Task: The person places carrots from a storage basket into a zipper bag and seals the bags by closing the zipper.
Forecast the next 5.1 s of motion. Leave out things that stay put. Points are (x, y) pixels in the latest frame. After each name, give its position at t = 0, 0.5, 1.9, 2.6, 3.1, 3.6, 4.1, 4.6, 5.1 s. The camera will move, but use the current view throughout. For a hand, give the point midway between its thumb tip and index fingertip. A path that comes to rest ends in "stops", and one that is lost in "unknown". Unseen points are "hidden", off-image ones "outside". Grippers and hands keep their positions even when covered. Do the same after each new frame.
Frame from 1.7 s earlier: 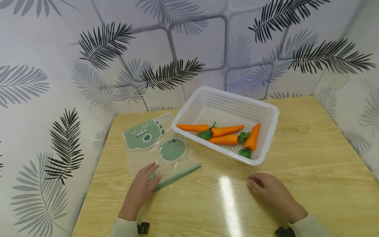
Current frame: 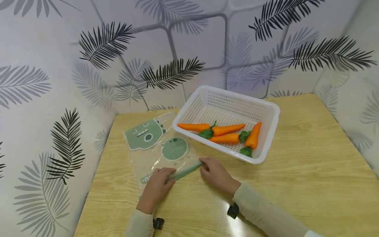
clear zipper bag with green cartoon print: (162, 150) (162, 150) (158, 153) (155, 156) (152, 160) (150, 163) (151, 165) (156, 166) (158, 171)
left hand: (177, 170) (178, 170) (174, 170) (166, 166) (157, 164) (154, 159) (150, 155) (160, 156) (165, 158)
right hand: (200, 159) (198, 157) (187, 167) (186, 168) (187, 167) (189, 164) (194, 161) (199, 154) (199, 153)

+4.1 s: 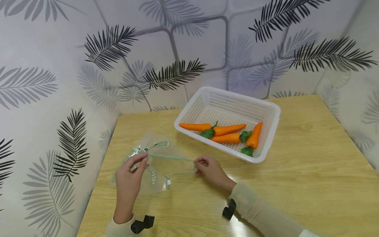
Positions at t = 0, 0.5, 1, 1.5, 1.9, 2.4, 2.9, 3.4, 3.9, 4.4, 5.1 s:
clear zipper bag with green cartoon print: (153, 164) (158, 165) (160, 170) stops
left hand: (152, 154) (162, 155) (167, 157) (163, 154) (160, 154) stops
right hand: (195, 160) (200, 154) (200, 152) (200, 158) (206, 165) (228, 140) (232, 130) (231, 132) (230, 138) stops

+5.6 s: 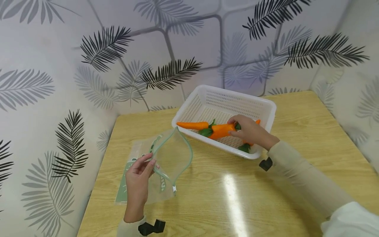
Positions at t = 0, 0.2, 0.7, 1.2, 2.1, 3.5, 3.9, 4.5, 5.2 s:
clear zipper bag with green cartoon print: (155, 168) (155, 168) (156, 168) (156, 168) (159, 168) (162, 166) stops
orange toy carrot with green leaves: (224, 132) (227, 127) (230, 115) (210, 128) (190, 134) (181, 136) (181, 137) (169, 161) (164, 157)
left hand: (158, 155) (158, 155) (159, 155) (159, 154) (162, 154) (164, 152) (165, 152) (163, 151) (159, 149)
right hand: (226, 128) (228, 124) (232, 115) (216, 127) (194, 133) (184, 136) (184, 136) (184, 138) (195, 133)

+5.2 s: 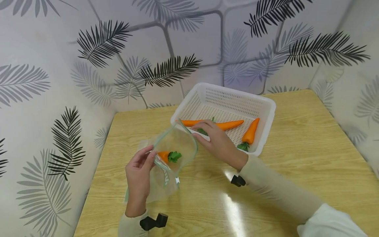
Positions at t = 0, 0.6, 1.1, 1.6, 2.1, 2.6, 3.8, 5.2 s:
clear zipper bag with green cartoon print: (162, 163) (162, 160) (162, 155) (165, 154) (166, 156) (167, 158) stops
orange toy carrot with green leaves: (250, 132) (250, 132) (250, 132) (254, 130) (253, 129) (252, 129) (241, 120) (211, 123)
left hand: (158, 147) (152, 145) (149, 140) (153, 139) (154, 141) (155, 142) (157, 142) (159, 143)
right hand: (194, 132) (225, 130) (239, 141) (237, 139) (236, 136) (236, 134) (229, 122) (218, 118)

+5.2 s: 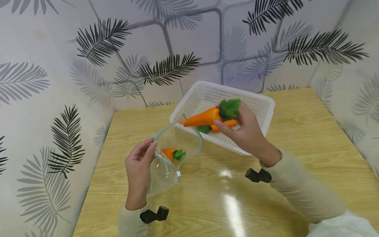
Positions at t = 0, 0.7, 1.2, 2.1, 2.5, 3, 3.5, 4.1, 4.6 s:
orange toy carrot with green leaves: (168, 153) (167, 154) (168, 154) (169, 155) (161, 163) (161, 164) (158, 165) stops
orange toy carrot with green leaves: (207, 118) (190, 121) (185, 123) (180, 138) (168, 151) (168, 151) (166, 152) stops
orange toy carrot with green leaves: (225, 124) (225, 124) (225, 124) (225, 124) (225, 124) (225, 124) (225, 124) (225, 124) (210, 131)
right hand: (216, 116) (198, 121) (190, 124) (187, 126) (187, 126) (196, 123) (214, 123) (219, 124) (209, 125)

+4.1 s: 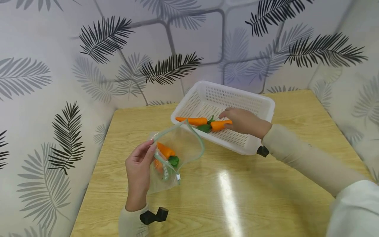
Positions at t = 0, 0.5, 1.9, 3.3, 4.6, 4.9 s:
orange toy carrot with green leaves: (221, 125) (216, 127) (226, 124) (225, 101) (198, 118) (194, 120)
right hand: (220, 124) (210, 125) (214, 129) (220, 101) (202, 119) (197, 123)

